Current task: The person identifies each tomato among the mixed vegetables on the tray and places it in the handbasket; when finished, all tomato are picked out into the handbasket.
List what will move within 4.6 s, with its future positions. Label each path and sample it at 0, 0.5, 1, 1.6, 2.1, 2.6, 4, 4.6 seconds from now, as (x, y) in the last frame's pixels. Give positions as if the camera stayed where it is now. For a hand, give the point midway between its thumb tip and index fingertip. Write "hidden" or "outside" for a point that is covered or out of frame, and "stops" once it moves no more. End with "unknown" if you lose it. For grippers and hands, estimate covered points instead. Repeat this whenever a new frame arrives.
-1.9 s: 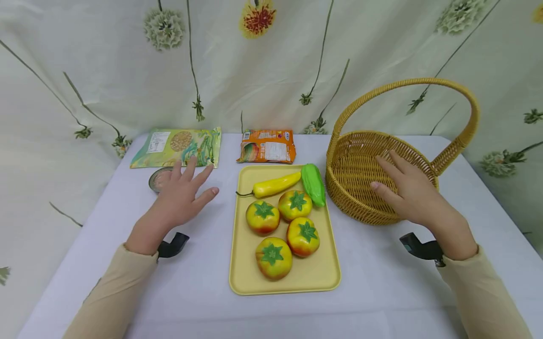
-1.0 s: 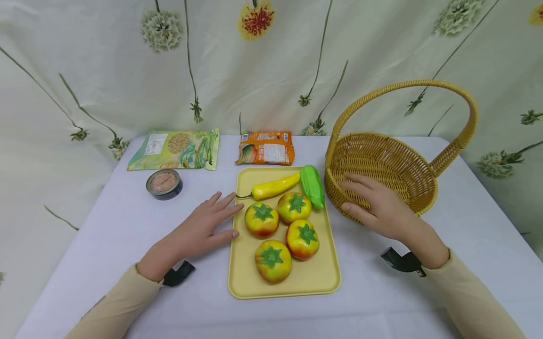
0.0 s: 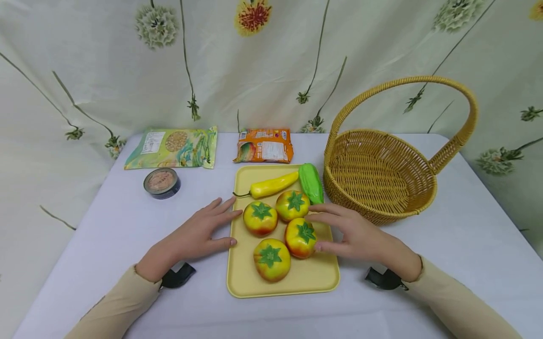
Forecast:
yellow-red tomato: (301, 237) (301, 237) (300, 237) (303, 238) (304, 239) (313, 228) (371, 173) (364, 173)
right hand: (298, 233) (292, 246) (291, 244) (293, 245) (293, 249) (302, 237) (358, 177) (351, 175)

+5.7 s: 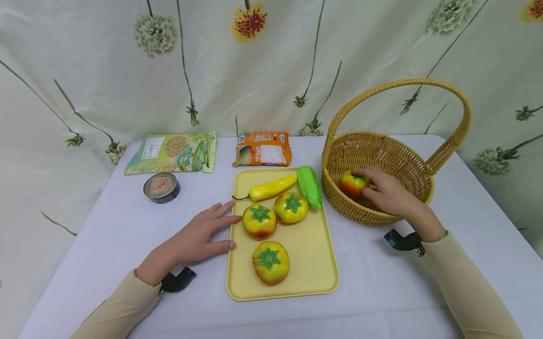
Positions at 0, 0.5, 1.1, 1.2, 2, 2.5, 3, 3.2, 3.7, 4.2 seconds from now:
right hand: (345, 180) (346, 182) (344, 181) (344, 180) (343, 183) (341, 181) (343, 178) (345, 175) (333, 182) (295, 201)

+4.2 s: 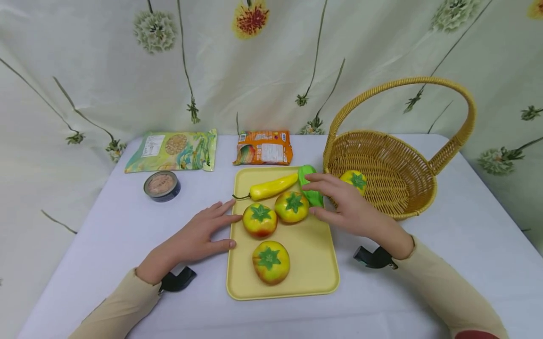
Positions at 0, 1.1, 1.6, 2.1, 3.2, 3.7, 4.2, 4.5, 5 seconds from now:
yellow-red tomato: (292, 206) (291, 207) (290, 214) (290, 214) (298, 225) (297, 225) (296, 226) (296, 226) (299, 220)
right hand: (296, 201) (285, 211) (284, 219) (284, 222) (289, 229) (284, 233) (284, 234) (284, 233) (286, 228)

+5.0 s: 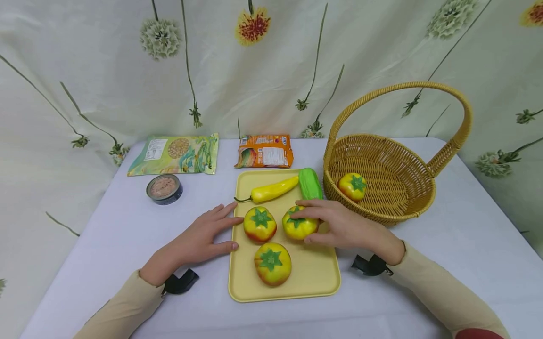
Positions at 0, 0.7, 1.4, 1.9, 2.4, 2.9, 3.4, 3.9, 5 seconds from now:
yellow-red tomato: (300, 222) (323, 196) (374, 174) (379, 170) (379, 173) (379, 178) (378, 178) (374, 178) (373, 180)
right hand: (287, 229) (311, 202) (361, 178) (366, 170) (366, 172) (364, 176) (366, 179) (363, 179) (360, 180)

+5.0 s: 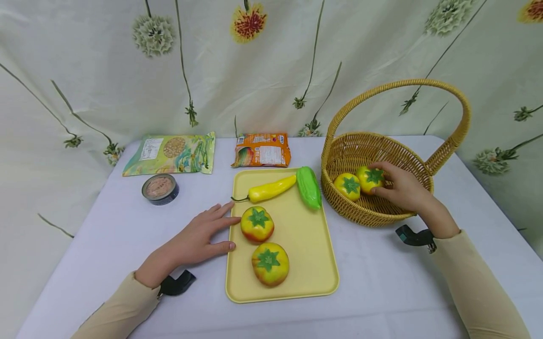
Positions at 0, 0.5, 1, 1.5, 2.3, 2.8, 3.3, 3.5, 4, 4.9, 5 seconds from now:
right hand: (358, 179) (357, 176) (356, 174) (358, 173) (356, 171) (310, 184) (263, 212) (252, 220) (245, 227) stops

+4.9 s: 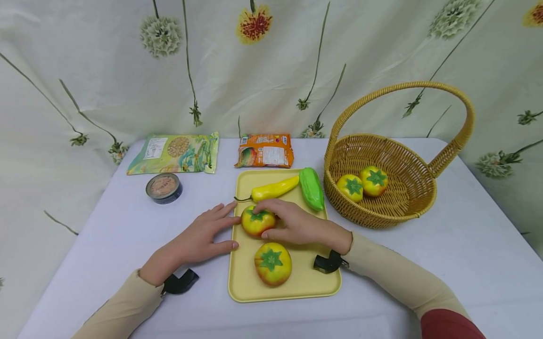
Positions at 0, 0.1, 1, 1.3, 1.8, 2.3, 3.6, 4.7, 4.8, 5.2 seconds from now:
yellow-red tomato: (258, 221) (258, 221) (257, 221) (258, 221) (273, 212) (310, 198) (385, 191) (378, 197) (377, 197) (374, 200)
right hand: (247, 224) (247, 225) (246, 224) (246, 223) (261, 214) (298, 202) (374, 193) (365, 203) stops

